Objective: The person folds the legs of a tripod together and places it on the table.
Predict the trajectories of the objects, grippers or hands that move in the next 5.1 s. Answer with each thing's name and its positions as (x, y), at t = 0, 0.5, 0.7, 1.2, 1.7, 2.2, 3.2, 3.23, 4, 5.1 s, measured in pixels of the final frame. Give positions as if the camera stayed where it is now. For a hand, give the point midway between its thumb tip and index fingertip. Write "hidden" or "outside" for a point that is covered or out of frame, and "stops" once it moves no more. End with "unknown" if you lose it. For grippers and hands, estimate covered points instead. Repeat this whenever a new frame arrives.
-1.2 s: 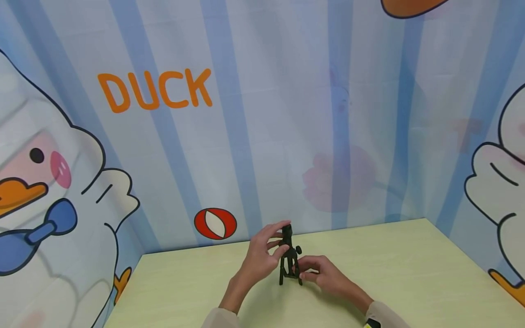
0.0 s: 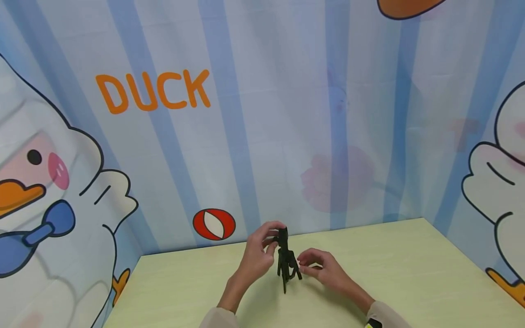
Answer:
right hand: (295, 257) (290, 261) (290, 260) (290, 264) (289, 269) (288, 269) (288, 269) (287, 269) (287, 270) (291, 261)

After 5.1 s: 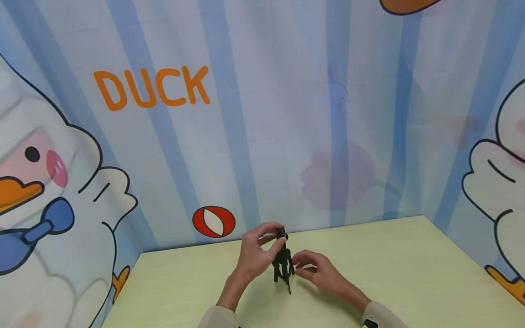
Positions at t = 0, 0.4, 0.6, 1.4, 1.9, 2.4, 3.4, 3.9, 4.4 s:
right hand: (290, 258) (289, 259) (288, 260) (288, 266) (287, 269) (285, 269) (285, 268) (287, 260) (287, 258)

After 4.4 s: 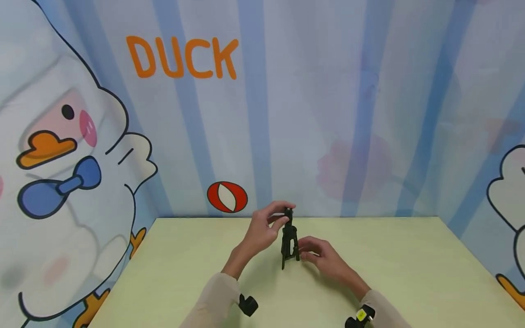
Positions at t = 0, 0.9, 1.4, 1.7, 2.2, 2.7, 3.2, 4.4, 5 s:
left hand: (289, 209) (288, 211) (288, 211) (289, 211) (290, 211) (290, 211) (288, 212) (280, 215) (268, 222)
right hand: (295, 243) (291, 248) (291, 250) (291, 249) (287, 251) (284, 247) (282, 247) (290, 251) (300, 249)

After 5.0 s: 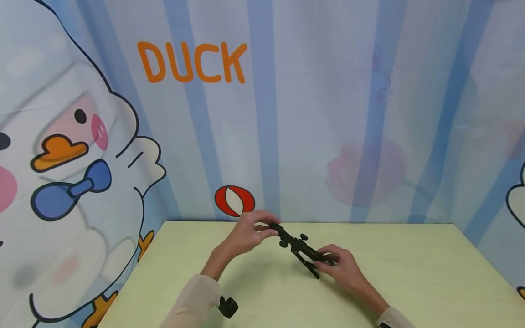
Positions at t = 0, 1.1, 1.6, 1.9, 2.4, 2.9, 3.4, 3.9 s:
small black tripod: (297, 244) (295, 257) (296, 261) stops
left hand: (277, 225) (268, 250) stops
right hand: (309, 252) (318, 248) (320, 252) stops

